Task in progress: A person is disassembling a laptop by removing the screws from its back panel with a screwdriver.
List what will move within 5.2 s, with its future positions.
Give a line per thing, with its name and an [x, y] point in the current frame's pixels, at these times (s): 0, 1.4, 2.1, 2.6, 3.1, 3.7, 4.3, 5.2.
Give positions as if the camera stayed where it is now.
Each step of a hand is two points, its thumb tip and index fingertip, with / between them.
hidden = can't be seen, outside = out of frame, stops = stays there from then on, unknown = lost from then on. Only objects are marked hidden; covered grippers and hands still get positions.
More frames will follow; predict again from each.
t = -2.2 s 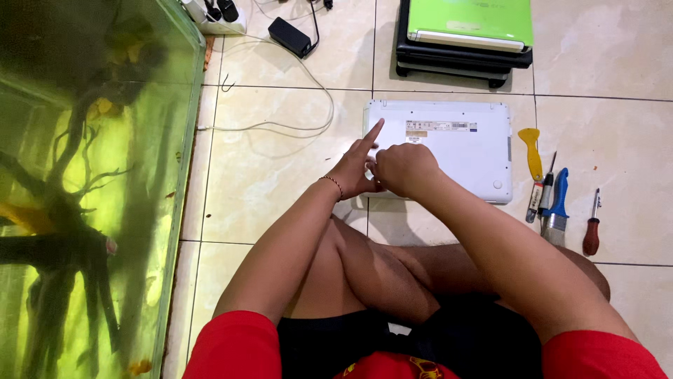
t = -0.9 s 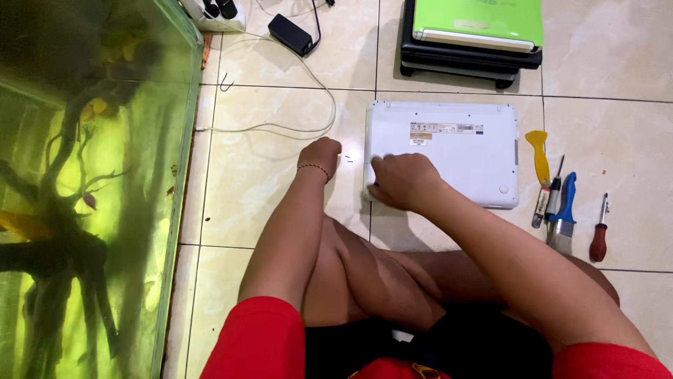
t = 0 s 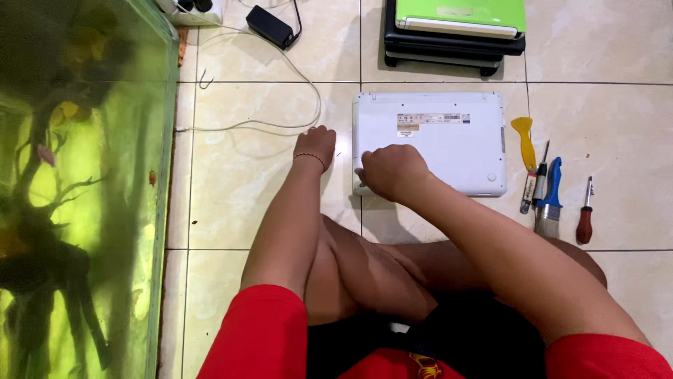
black and silver precision screwdriver: hidden hidden hidden hidden [435, 143] [448, 139] [449, 143] [444, 177]
tiny black screw: hidden hidden hidden hidden hidden [395, 135] [399, 142] [418, 185]
left hand: [328, 149]/[329, 145] [345, 129]/[347, 134] [356, 131]/[356, 132] [347, 124]/[349, 124] [378, 128]/[382, 126] [387, 137]/[394, 135] [392, 143]/[397, 140] [389, 198]/[403, 185]
right hand: [369, 175]/[380, 169] [361, 170]/[373, 167] [363, 186]/[369, 167] [367, 176]/[370, 168] [451, 149]/[458, 138] [459, 147]/[470, 140] [462, 149]/[469, 141] [444, 179]/[455, 175]

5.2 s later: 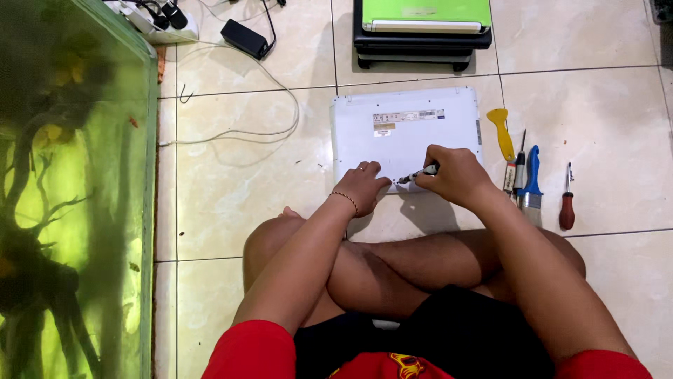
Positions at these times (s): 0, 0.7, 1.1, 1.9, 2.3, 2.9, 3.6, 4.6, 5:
black and silver precision screwdriver: [420, 174] [412, 176] [403, 175] [399, 169] [398, 171] [402, 170] [402, 180] [400, 180] [397, 178]
left hand: [372, 198]/[386, 184] [376, 194]/[385, 178] [406, 185]/[403, 133] [400, 177]/[410, 127] [404, 181]/[409, 128] [414, 188]/[410, 127] [316, 168]/[320, 160] [373, 149]/[372, 150] [378, 170]/[375, 171]
right hand: [419, 176]/[430, 171] [410, 181]/[420, 168] [408, 179]/[414, 166] [403, 169]/[414, 163] [402, 174]/[413, 163] [410, 170]/[419, 162] [405, 176]/[422, 168] [403, 171]/[419, 167] [402, 168]/[415, 164]

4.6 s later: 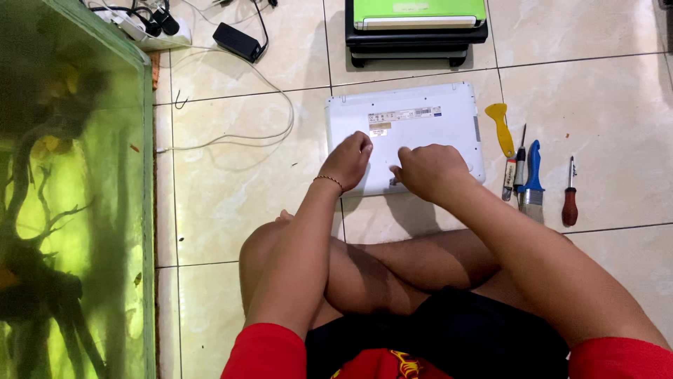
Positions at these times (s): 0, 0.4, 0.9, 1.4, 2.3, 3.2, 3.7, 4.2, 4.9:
black and silver precision screwdriver: [396, 179] [393, 177] [393, 179] [401, 176] [443, 151] [441, 152] [452, 157] [459, 171] [449, 174]
tiny black screw: hidden hidden hidden hidden [395, 155] [397, 158] [414, 164] [435, 177] hidden
left hand: [369, 148]/[368, 149] [374, 169]/[372, 170] [374, 169]/[370, 171] [377, 166]/[374, 169] [386, 157]/[390, 155] [390, 160]/[393, 158] [401, 176]/[405, 151] [400, 204]/[419, 180] [409, 199]/[420, 172]
right hand: [399, 169]/[415, 165] [398, 166]/[411, 162] [398, 173]/[412, 167] [399, 179]/[411, 163] [451, 151]/[460, 147] [450, 153]/[458, 147] [459, 155]/[471, 150] [462, 170]/[475, 166] [449, 175]/[454, 166]

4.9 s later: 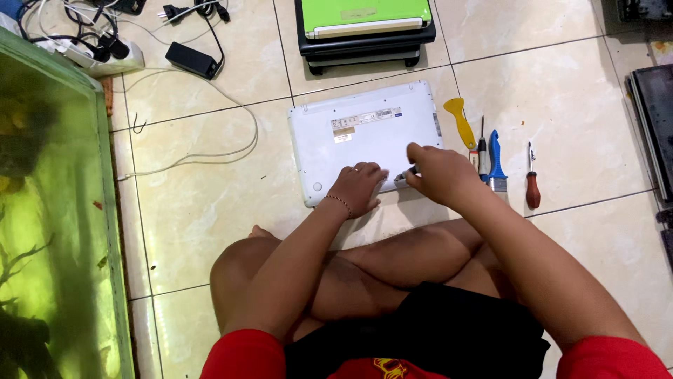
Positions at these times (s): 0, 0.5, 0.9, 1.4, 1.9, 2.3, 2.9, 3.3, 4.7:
black and silver precision screwdriver: [410, 174] [401, 168] [402, 169] [403, 171] [405, 173] [404, 173] [403, 174] [404, 165] [416, 156]
tiny black screw: [263, 177] [263, 177] [263, 177] [263, 177] [263, 177] [263, 177] [263, 177] [260, 177] [364, 142]
left hand: [378, 201]/[386, 174] [402, 172]/[396, 127] [404, 179]/[395, 123] [403, 179]/[399, 124] [413, 180]/[397, 120] [406, 176]/[397, 121] [320, 158]/[318, 153] [257, 184]/[258, 180] [354, 144]/[352, 135]
right hand: [409, 174]/[414, 165] [412, 173]/[420, 164] [414, 174]/[417, 164] [399, 173]/[409, 158] [412, 168]/[423, 160] [408, 167]/[419, 162] [404, 175]/[412, 164] [407, 159]/[422, 162] [421, 159]/[431, 157]

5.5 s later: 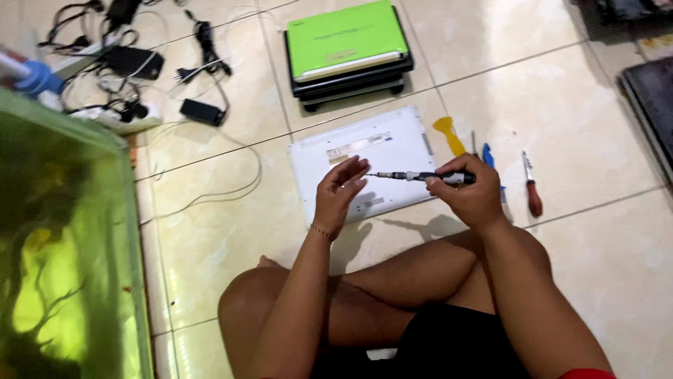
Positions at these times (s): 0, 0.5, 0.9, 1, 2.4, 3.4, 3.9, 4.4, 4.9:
black and silver precision screwdriver: [425, 177] [471, 169] [466, 165] [466, 166] [452, 166] [448, 169] [446, 170] [460, 169] [440, 159]
tiny black screw: [371, 175] [446, 177] [443, 174] [443, 174] hidden hidden hidden hidden hidden
left hand: [366, 182]/[357, 158] [430, 210]/[438, 188] [427, 210]/[436, 190] [427, 211]/[436, 190] [447, 183]/[449, 144] [448, 180]/[444, 136] [430, 206]/[428, 164] [418, 206]/[419, 169] [314, 205]/[286, 185]
right hand: [432, 178]/[443, 171] [470, 179]/[478, 170] [467, 176]/[474, 169] [467, 175]/[473, 168] [447, 165]/[460, 159] [451, 170]/[457, 154] [449, 175]/[447, 160] [465, 167]/[473, 163] [456, 185]/[450, 174]

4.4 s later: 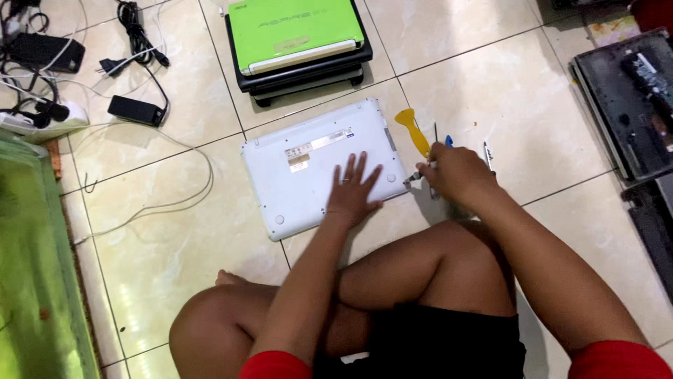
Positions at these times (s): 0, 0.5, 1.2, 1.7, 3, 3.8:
white ASUS laptop: [325, 168] [325, 168] [325, 168] [323, 162] [318, 102] [310, 162]
black and silver precision screwdriver: [421, 174] [400, 157] [390, 160] stops
left hand: [382, 203]/[381, 165] [274, 208]/[242, 187] [273, 185]/[260, 194] [284, 191]/[265, 198] [210, 156]/[226, 147] [258, 182]/[242, 192]
right hand: [427, 165]/[435, 159] [419, 180]/[412, 168] [304, 233]/[295, 183] [361, 159]/[398, 140] [439, 177]/[421, 111] [367, 149]/[385, 148]

